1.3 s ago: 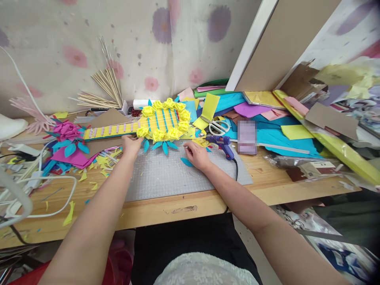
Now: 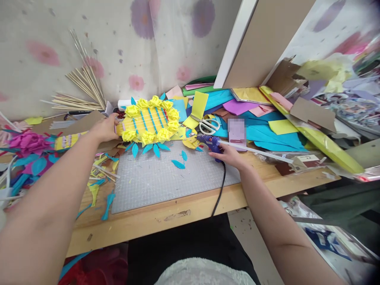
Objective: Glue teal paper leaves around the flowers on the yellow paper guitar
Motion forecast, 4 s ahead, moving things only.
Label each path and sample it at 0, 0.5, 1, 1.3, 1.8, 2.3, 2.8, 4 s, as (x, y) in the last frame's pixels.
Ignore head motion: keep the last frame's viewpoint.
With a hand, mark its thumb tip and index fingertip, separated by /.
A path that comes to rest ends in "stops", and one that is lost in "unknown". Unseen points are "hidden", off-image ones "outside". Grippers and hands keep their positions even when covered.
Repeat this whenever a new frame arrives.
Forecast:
yellow paper guitar with flowers: (128, 127) (137, 132) (143, 134) (145, 138) stops
purple hot glue gun: (211, 142) (221, 138) (223, 141) (228, 134) (186, 134) (186, 137) (186, 136) (179, 139)
teal paper leaf: (135, 150) (162, 147) (168, 147) (169, 148) (169, 148) (169, 148) (167, 146) (163, 147)
left hand: (120, 139)/(118, 116) (142, 143)/(130, 124) (149, 147)/(141, 129) (162, 141)/(167, 129) (168, 154)/(162, 142) (162, 145)/(163, 140) (164, 147)/(167, 142) (160, 146)/(160, 141)
right hand: (208, 154)/(211, 151) (215, 147)/(214, 145) (216, 148)/(219, 148) (219, 142)/(222, 142) (180, 140)/(184, 141) (180, 143)/(184, 144) (180, 142)/(183, 142) (174, 144)/(178, 144)

